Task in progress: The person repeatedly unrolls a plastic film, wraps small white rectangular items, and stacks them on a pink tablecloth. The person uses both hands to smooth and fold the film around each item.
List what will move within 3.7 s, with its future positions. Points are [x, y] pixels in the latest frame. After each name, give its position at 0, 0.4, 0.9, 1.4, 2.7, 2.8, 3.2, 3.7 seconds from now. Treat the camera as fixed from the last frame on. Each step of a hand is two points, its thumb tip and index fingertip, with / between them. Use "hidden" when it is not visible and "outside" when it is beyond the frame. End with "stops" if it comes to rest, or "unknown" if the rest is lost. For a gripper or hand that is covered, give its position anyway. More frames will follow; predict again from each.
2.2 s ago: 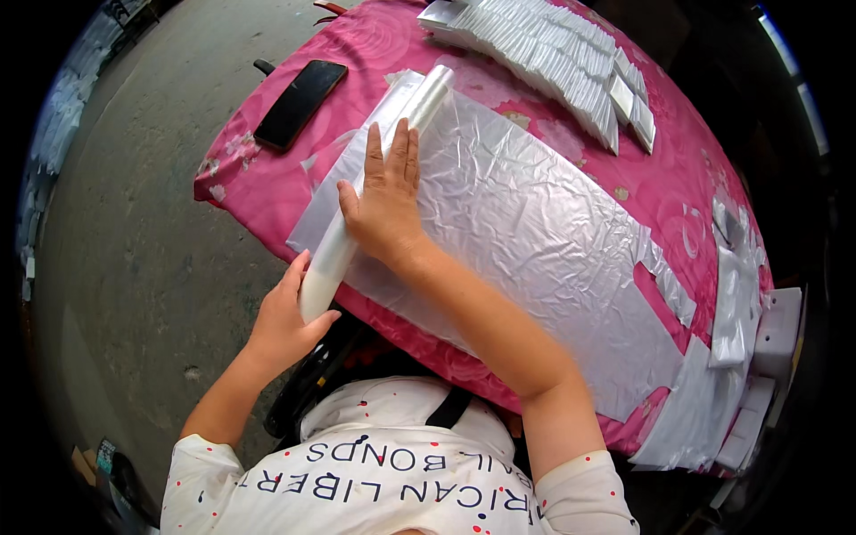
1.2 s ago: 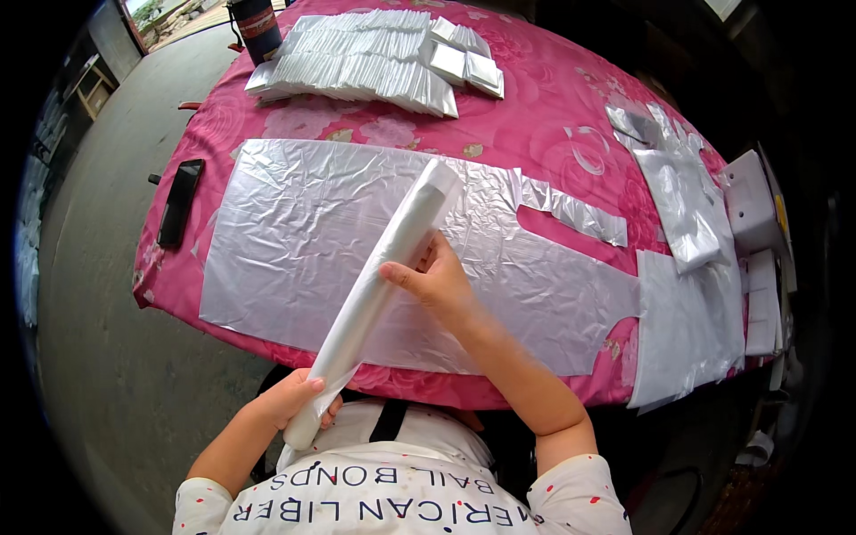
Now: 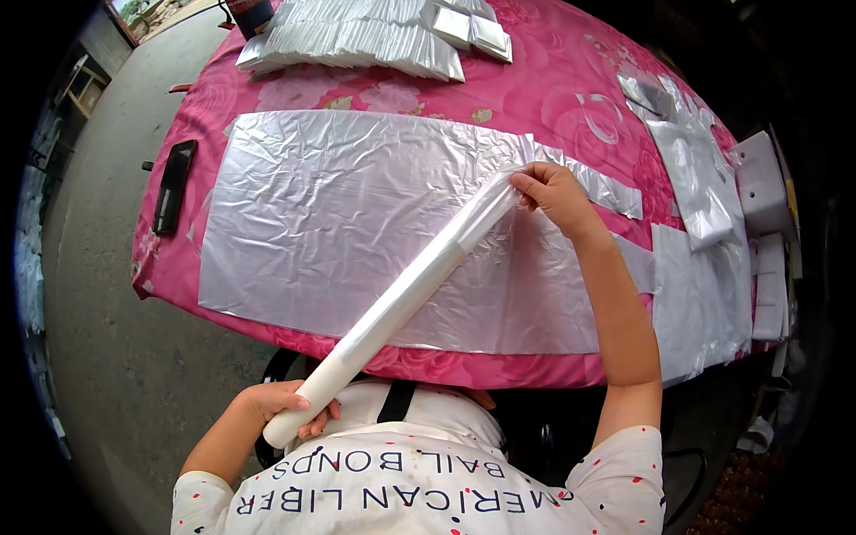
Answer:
white plastic pipe: [372, 337] [367, 387] [435, 298] [439, 277] [487, 174] [488, 174] [481, 201] [481, 201]
translucent plastic film sheet: [428, 270] [523, 249] [459, 248] [455, 240] [453, 266] [452, 268] [452, 276] [459, 247]
left hand: [303, 405]/[334, 416] [288, 428]/[299, 417] [402, 329]/[419, 299] [435, 398]/[451, 343] [426, 377]/[458, 355] [418, 378]/[450, 356] [414, 370]/[446, 333] [436, 294]/[425, 231]
right hand: [512, 176]/[511, 186] [597, 171]/[592, 178] [514, 163]/[515, 172] [515, 204]/[518, 176] [515, 197]/[504, 162] [510, 215]/[496, 178] [462, 336]/[444, 309] [474, 274]/[469, 272]

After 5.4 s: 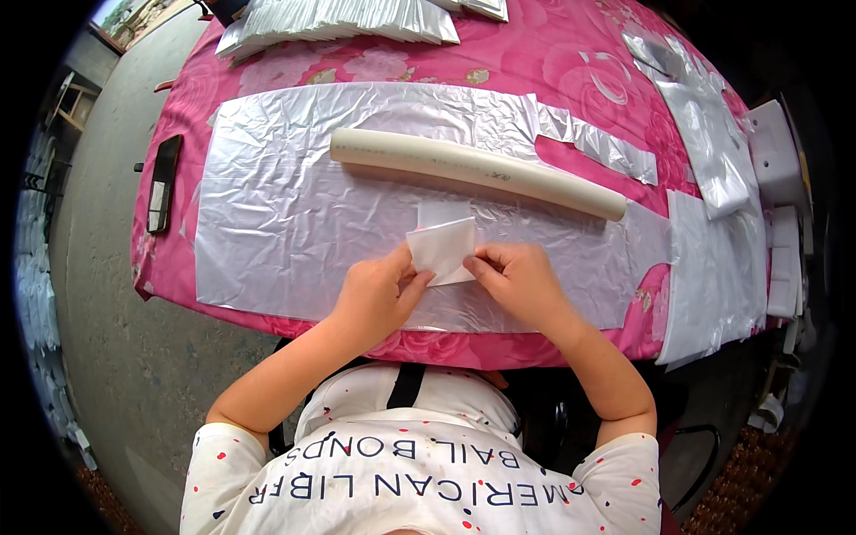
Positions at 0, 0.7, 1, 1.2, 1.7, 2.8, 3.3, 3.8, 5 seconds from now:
white plastic pipe: [479, 167] [479, 167] [479, 167] [479, 167] [479, 167] [479, 167] [467, 171] [480, 228] [523, 243]
translucent plastic film sheet: [443, 249] [452, 242] [457, 245] [441, 270] [374, 357] [461, 34] [468, 31] stops
left hand: [427, 283]/[423, 235] [480, 299]/[452, 213] [481, 302]/[451, 214] [458, 336]/[442, 246] [369, 374]/[385, 320] [383, 316]/[379, 253] [401, 330]/[409, 281] [492, 315]/[489, 238] [526, 327]/[538, 255]
right hand: [472, 261]/[473, 264] [471, 255]/[477, 261] [490, 279]/[504, 273] [500, 310]/[511, 299] [404, 350]/[391, 323] [469, 58]/[466, 39] [522, 169]/[524, 129] [513, 309]/[520, 265] [591, 186]/[601, 164]

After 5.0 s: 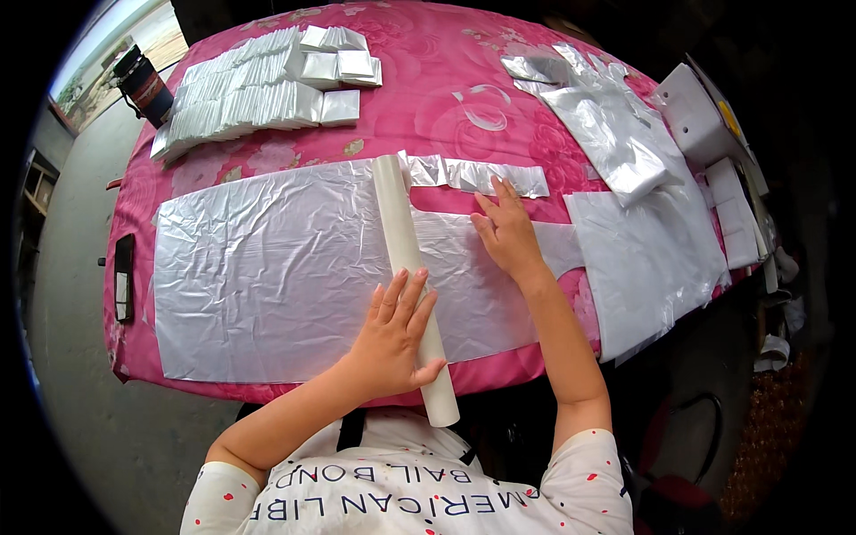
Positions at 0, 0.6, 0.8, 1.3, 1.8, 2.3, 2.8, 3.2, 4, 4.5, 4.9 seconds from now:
translucent plastic film sheet: [364, 265] [362, 263] [372, 260] [372, 268] [374, 272] [373, 272] [363, 273] [367, 271] [334, 272] [326, 270] [326, 268]
left hand: [438, 361]/[431, 294] [443, 364]/[433, 299] [445, 365]/[436, 300] [440, 362]/[434, 299] [444, 359]/[439, 298] [409, 337]/[416, 326] [393, 352]/[394, 329] [317, 321]/[322, 314] [229, 289]/[232, 263] [389, 311]/[390, 264] [396, 311]/[388, 263]
right hand: [480, 216]/[487, 192] [626, 176]/[614, 178] [617, 178]/[618, 178] [596, 279]/[603, 258] [618, 286]/[625, 287] [410, 398]/[415, 376] [423, 357]/[429, 339] [639, 267]/[642, 262] [425, 409]/[440, 406] [418, 414]/[438, 414] [401, 250]/[416, 272]

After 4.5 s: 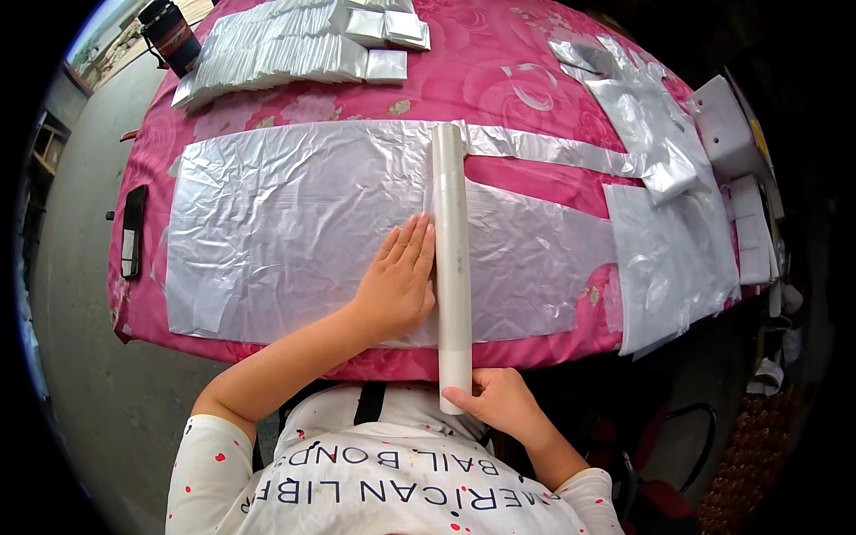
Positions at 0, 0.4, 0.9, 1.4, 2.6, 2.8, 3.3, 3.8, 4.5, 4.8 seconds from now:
white plastic pipe: [453, 265] [449, 263] [447, 263] [447, 263] [446, 259] [388, 253] [261, 265] [211, 264] [248, 225] [289, 226]
translucent plastic film sheet: [361, 230] [360, 228] [358, 230] [357, 230] [331, 224] [320, 223] [230, 255] [197, 240] [228, 195] [277, 188]
left hand: [423, 279]/[429, 229] [431, 280]/[426, 229] [426, 282]/[423, 230] [427, 283]/[424, 231] [402, 290]/[400, 220] [299, 301]/[276, 236] [187, 395]/[185, 351] [238, 374]/[201, 336] [264, 399]/[295, 352] [282, 364]/[311, 334]
right hand: [445, 389]/[461, 391] [444, 216]/[454, 241] [593, 126]/[580, 116] [656, 94]/[643, 72] [458, 319]/[446, 264] [355, 356]/[325, 296] [259, 262]/[241, 228] [185, 243]/[188, 193] [191, 214]/[216, 189] [237, 214]/[262, 183]

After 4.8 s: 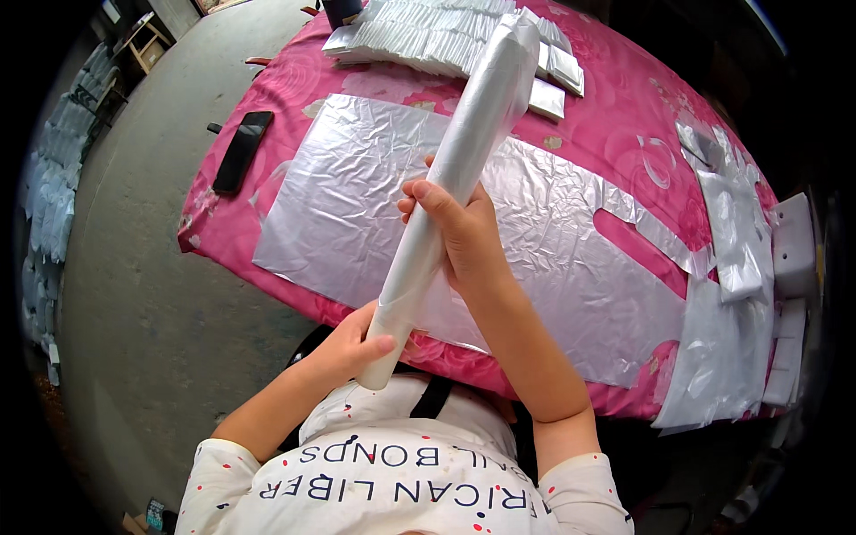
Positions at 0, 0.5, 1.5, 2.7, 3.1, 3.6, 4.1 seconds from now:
white plastic pipe: [435, 211] [451, 237] [437, 291] [430, 317] [426, 319] [403, 351] [474, 330]
translucent plastic film sheet: [452, 174] [472, 193] [452, 273] [453, 297] [451, 297] [563, 261] [505, 270]
left hand: [391, 336]/[415, 317] [425, 349]/[426, 318] [392, 330]/[415, 356] [376, 390]/[389, 381] [366, 384]/[386, 377] [326, 409]/[348, 401] [407, 331]/[429, 308]
right hand: [416, 181]/[428, 162] [440, 202]/[449, 177] [488, 209]/[492, 198] [533, 237]/[528, 236] [532, 232]/[533, 237] [630, 200]/[629, 205] [573, 190]/[571, 192]

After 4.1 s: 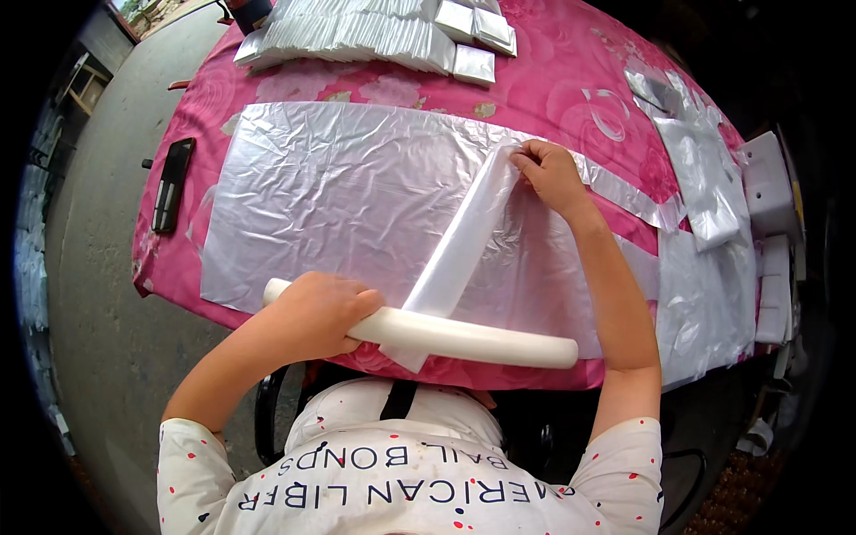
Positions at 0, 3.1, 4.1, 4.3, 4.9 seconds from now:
white plastic pipe: [421, 333] [450, 318] [508, 270] [460, 267] [481, 198]
translucent plastic film sheet: [455, 254] [459, 241] [452, 261] [451, 240] [447, 270]
left hand: [357, 341]/[376, 313] [415, 397]/[443, 364] [420, 376]/[455, 346] [427, 380]/[466, 365] [409, 378]/[440, 362]
right hand: [515, 157]/[514, 159] [559, 375]/[495, 369] [536, 300]/[534, 260] [488, 282]/[472, 250] [476, 329]/[449, 303]

